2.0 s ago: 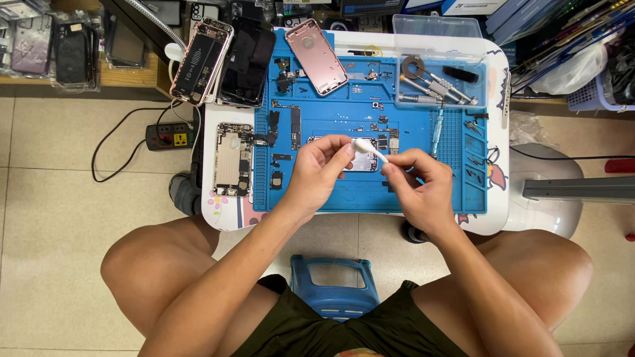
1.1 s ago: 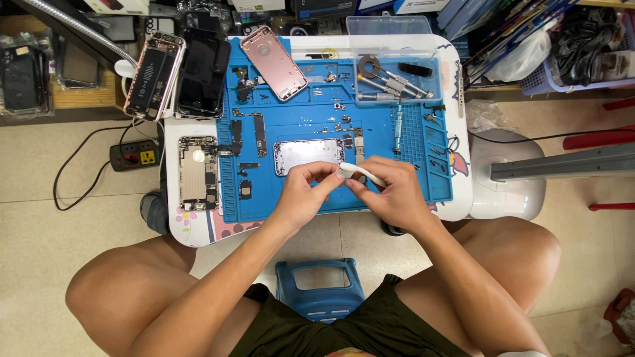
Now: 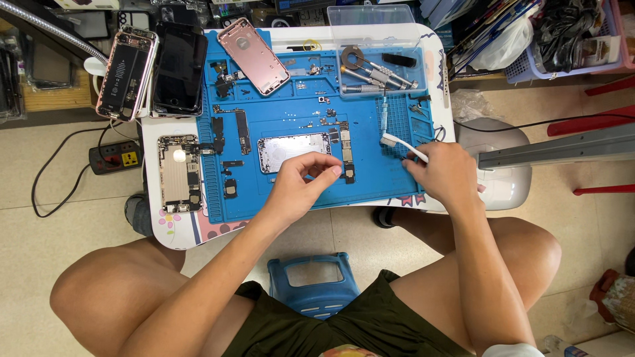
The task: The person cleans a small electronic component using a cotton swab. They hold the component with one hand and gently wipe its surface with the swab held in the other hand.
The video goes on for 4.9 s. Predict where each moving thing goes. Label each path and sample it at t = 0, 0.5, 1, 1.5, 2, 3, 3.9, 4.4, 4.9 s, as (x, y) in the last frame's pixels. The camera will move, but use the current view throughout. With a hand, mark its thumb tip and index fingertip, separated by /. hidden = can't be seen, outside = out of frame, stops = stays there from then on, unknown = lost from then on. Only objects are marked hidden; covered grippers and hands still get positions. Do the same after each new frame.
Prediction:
white and pink toothbrush: (423, 158) (415, 155) (449, 124) (479, 95) (447, 89) (436, 96) stops
curved metal tweezers: (446, 83) (446, 83) (446, 83) (446, 83) (461, 86) (493, 93) (417, 139) (356, 143) (378, 135)
small dark phone component: (341, 166) (337, 160) (333, 157) (325, 155) (321, 158) (324, 157) (338, 157) (328, 143) (348, 144)
left hand: (339, 169)/(341, 162) (338, 163)/(339, 156) (335, 161)/(335, 152) (326, 157)/(327, 148) (322, 160)/(324, 151) (323, 161)/(326, 151) (334, 160)/(337, 151) (323, 143)/(326, 132) (345, 143)/(348, 137)
right hand: (412, 162)/(412, 158) (408, 162)/(408, 157) (435, 128)/(436, 125) (481, 103)/(483, 100) (442, 91)/(445, 83) (488, 101)/(500, 88) (389, 140)/(389, 139) (332, 142)/(331, 143) (364, 140)/(354, 142)

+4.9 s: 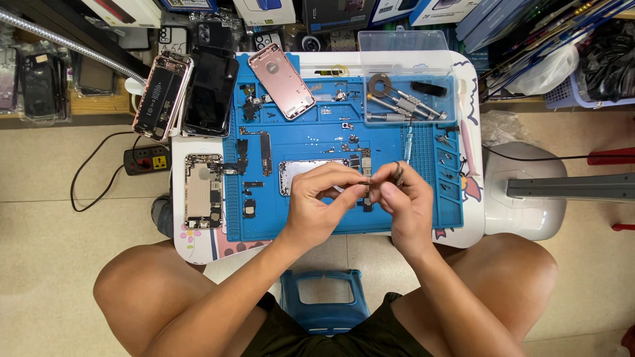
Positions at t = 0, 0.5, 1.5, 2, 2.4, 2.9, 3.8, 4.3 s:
curved metal tweezers: (398, 176) (381, 208) (373, 212) (372, 226) (373, 225) (371, 222) (368, 221) (364, 223)
small dark phone component: (366, 183) (350, 189) (340, 196) (343, 206) (344, 205) (343, 203) stops
left hand: (363, 184)/(367, 179) (350, 193)/(351, 189) (341, 199)/(347, 197) (344, 212)/(346, 208) (346, 210)/(347, 204) (346, 207)/(346, 203) (342, 204)/(340, 199) (341, 205)/(339, 200)
right hand: (383, 181)/(373, 179) (361, 198)/(350, 187) (355, 206)/(350, 197) (353, 218)/(347, 218) (358, 217)/(349, 220) (361, 213)/(348, 215) (356, 212)/(344, 215) (352, 212)/(342, 216)

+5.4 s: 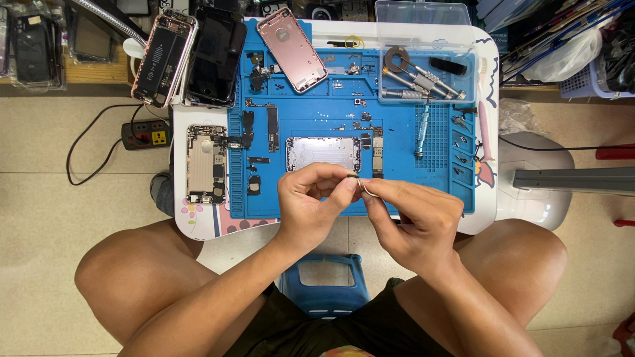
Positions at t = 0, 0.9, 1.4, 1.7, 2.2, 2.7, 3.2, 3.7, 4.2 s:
curved metal tweezers: (385, 199) (391, 200) (390, 199) (389, 199) (389, 199) (399, 196) (417, 160) (367, 157) (360, 148)
small dark phone component: (353, 177) (353, 176) (353, 175) (352, 174) (354, 174) (350, 170) (332, 154) (324, 133) (320, 134)
left hand: (356, 180)/(354, 175) (355, 180)/(355, 175) (356, 179)/(356, 174) (356, 179)/(356, 176) (359, 178)/(358, 176) (351, 172)/(354, 180) (337, 155)/(336, 164) (321, 139)/(323, 130) (318, 142)/(319, 129)
right hand: (367, 188)/(356, 189) (372, 188)/(361, 189) (371, 190)/(360, 190) (372, 190)/(361, 191) (373, 192)/(361, 191) (376, 190)/(389, 175) (397, 154)/(394, 135) (360, 154)/(355, 148) (354, 148)/(353, 143)

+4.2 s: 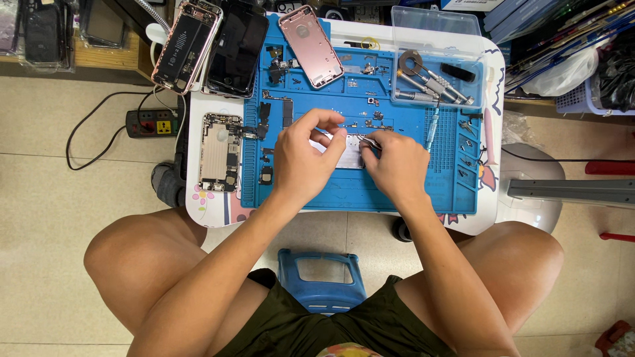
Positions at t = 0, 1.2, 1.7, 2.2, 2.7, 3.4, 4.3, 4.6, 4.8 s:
curved metal tweezers: (374, 145) (406, 172) (419, 172) (417, 177) (407, 178) (407, 179) (407, 176) stops
small dark phone component: (342, 126) (373, 152) (382, 158) (376, 169) (375, 172) (377, 176) (381, 178) stops
left hand: (341, 134)/(342, 121) (374, 150)/(379, 149) (380, 159)/(386, 159) (375, 165)/(379, 175) (374, 169)/(378, 178) (379, 172)/(380, 181) (384, 178)/(384, 187) (387, 181)/(387, 188) (388, 182)/(387, 189)
right hand: (368, 145)/(367, 139) (380, 155)/(383, 149) (384, 154)/(384, 156) (397, 176)/(402, 166) (388, 178)/(392, 169) (388, 180)/(391, 172) (390, 177)/(391, 171) (391, 178)/(389, 169) (393, 176)/(389, 166)

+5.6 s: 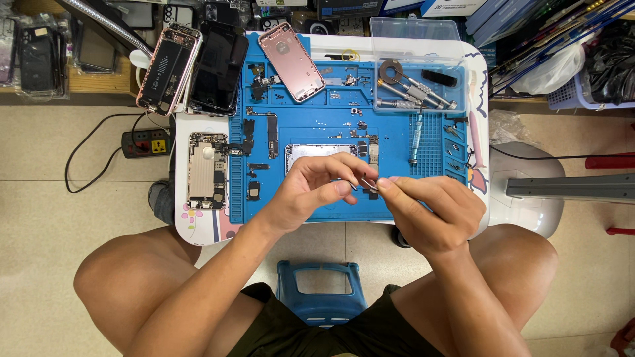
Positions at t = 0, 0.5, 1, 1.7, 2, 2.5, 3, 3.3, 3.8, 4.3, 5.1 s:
curved metal tweezers: (381, 190) (373, 188) (391, 171) (413, 163) (435, 177) (408, 202) (401, 205) (400, 203) (400, 192) (396, 194) (393, 196)
small dark phone component: (352, 185) (349, 172) (251, 86) hidden hidden hidden hidden hidden hidden hidden hidden
small black phone part: hidden hidden hidden (265, 77) (320, 107) (365, 186) (369, 189) (368, 190) (356, 186) stops
left hand: (351, 186)/(358, 188) (344, 168)/(352, 170) (244, 77)/(244, 81) (251, 68)/(252, 70) (322, 109)/(326, 111) (361, 184)/(367, 182) (365, 197)/(369, 188) (364, 194)/(366, 190) (353, 188)/(357, 186) stops
right hand: (390, 174)/(378, 187) (383, 171)/(368, 182) (385, 163)/(388, 159) (405, 158)/(411, 153) (404, 163)/(410, 150) (366, 187)/(368, 188) (368, 188)/(373, 192) (367, 189)/(374, 191) (386, 182)/(373, 178) (372, 186)/(367, 181) (373, 186)/(371, 183)

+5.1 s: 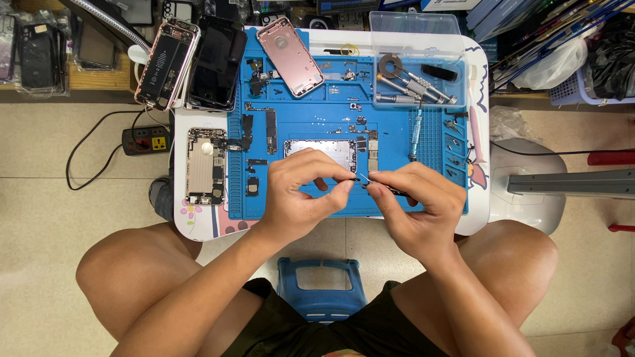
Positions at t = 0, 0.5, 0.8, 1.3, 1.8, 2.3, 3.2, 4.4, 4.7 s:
curved metal tweezers: (391, 189) (389, 190) (390, 192) (384, 192) (380, 194) (380, 201) (369, 179) (365, 187) (366, 188)
small black phone part: (356, 179) (356, 179) (357, 185) (355, 180) (353, 177) (354, 186) (346, 169) (346, 180) (347, 180)
left hand: (351, 179)/(355, 182) (352, 180)/(353, 182) (353, 186)/(353, 188) (352, 181)/(354, 178) (349, 178)/(350, 179) (349, 182)/(348, 189) (346, 170)/(343, 168) (349, 182)/(343, 181) (349, 182)/(343, 181)
right hand: (371, 179)/(369, 176) (370, 180)/(365, 179) (368, 185)/(365, 186) (368, 181)/(367, 182) (368, 184)/(365, 182) (359, 192)/(357, 195) (368, 181)/(351, 164) (363, 187)/(350, 184) (364, 187)/(351, 184)

